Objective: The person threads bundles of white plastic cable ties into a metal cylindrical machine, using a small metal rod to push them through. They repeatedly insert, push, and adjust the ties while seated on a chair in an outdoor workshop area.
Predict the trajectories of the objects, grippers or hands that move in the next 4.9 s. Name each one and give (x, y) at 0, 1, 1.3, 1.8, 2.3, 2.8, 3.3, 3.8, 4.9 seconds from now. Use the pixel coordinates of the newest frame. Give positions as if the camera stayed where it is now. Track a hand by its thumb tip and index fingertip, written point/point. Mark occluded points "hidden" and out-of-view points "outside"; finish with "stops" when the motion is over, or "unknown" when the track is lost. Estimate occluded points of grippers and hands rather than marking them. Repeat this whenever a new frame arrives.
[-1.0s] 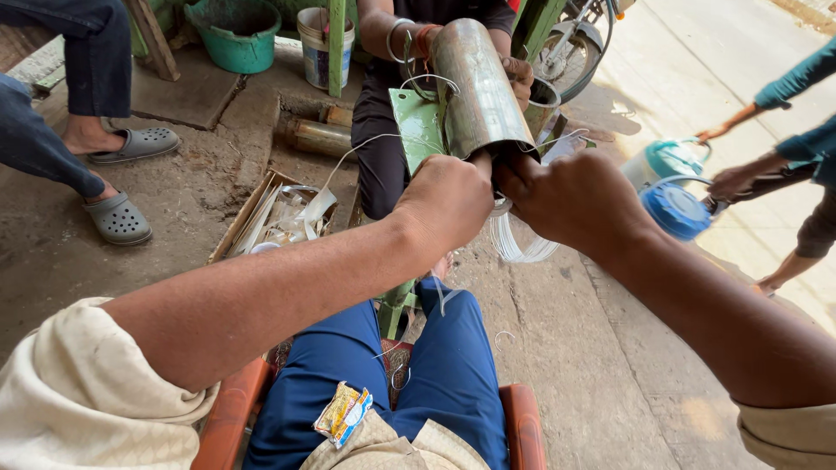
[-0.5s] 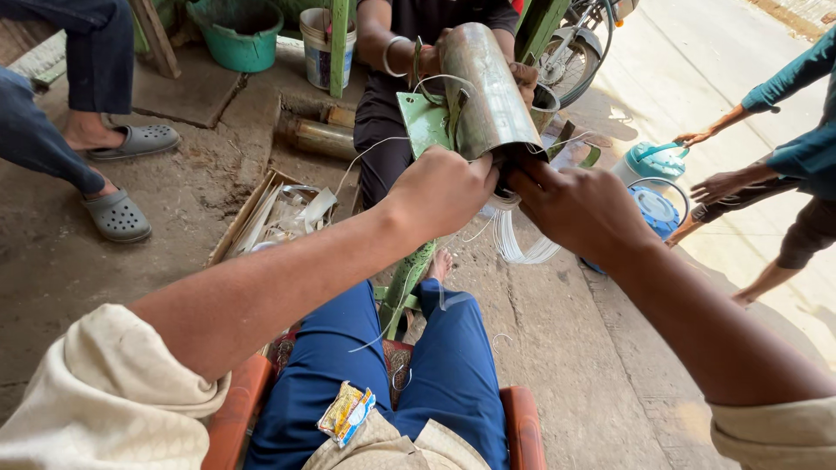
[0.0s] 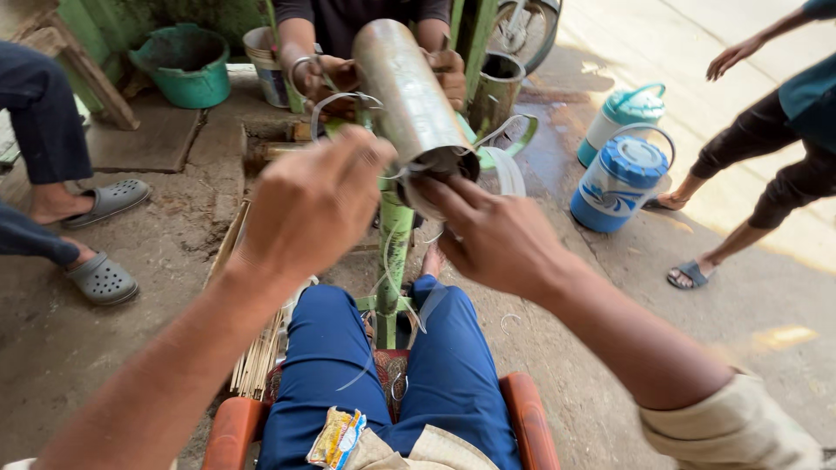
metal cylinder (motor stator): (410, 97) (403, 92) (398, 76) (398, 75) (397, 72) (399, 72) (397, 70) (400, 72) (408, 91)
thin white wire strand: (388, 255) (288, 170) stops
left hand: (384, 166)/(389, 147) (476, 99)/(498, 83) (506, 89)/(481, 132) (518, 91)/(502, 118) (521, 92)/(493, 136) (524, 92)/(486, 131) (515, 83)/(479, 139) (504, 88)/(471, 139) (397, 163)/(397, 141)
right hand: (446, 229)/(427, 177) (405, 213)/(401, 157) (437, 223)/(423, 179) (453, 211)/(439, 165) (459, 202)/(447, 169) (460, 198)/(443, 153) (446, 202)/(435, 162) (433, 190)/(413, 164) (431, 172)/(439, 164)

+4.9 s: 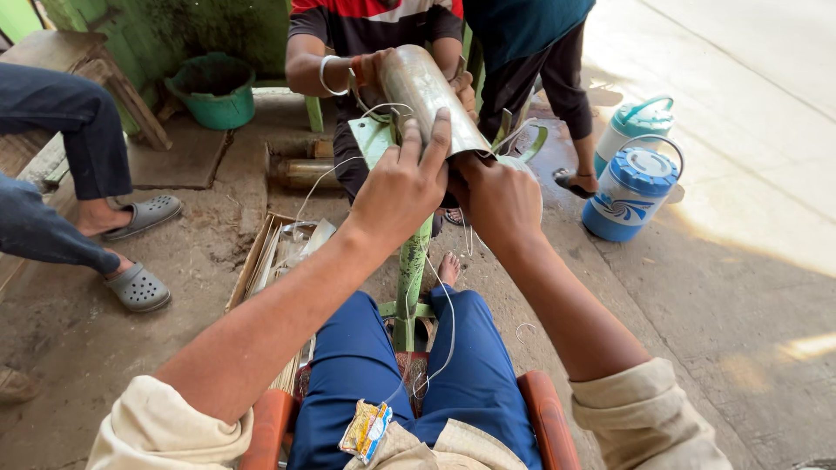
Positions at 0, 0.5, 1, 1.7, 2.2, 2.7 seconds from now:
metal cylinder (motor stator): (432, 104) (431, 106) (431, 105) (420, 102) (423, 107) (420, 117)
green metal swivel cradle: (372, 138) (372, 138) (372, 138) (402, 168) (398, 169) (467, 157)
left hand: (422, 169)/(422, 148) (419, 183)/(411, 172) (419, 184)/(413, 166) (484, 142)/(506, 92) (527, 133)/(551, 102) (407, 163)/(405, 127)
right hand: (452, 177)/(460, 170) (444, 195)/(450, 167) (446, 239)/(462, 179) (515, 322)/(521, 309) (511, 324)/(513, 317) (470, 265)/(472, 244)

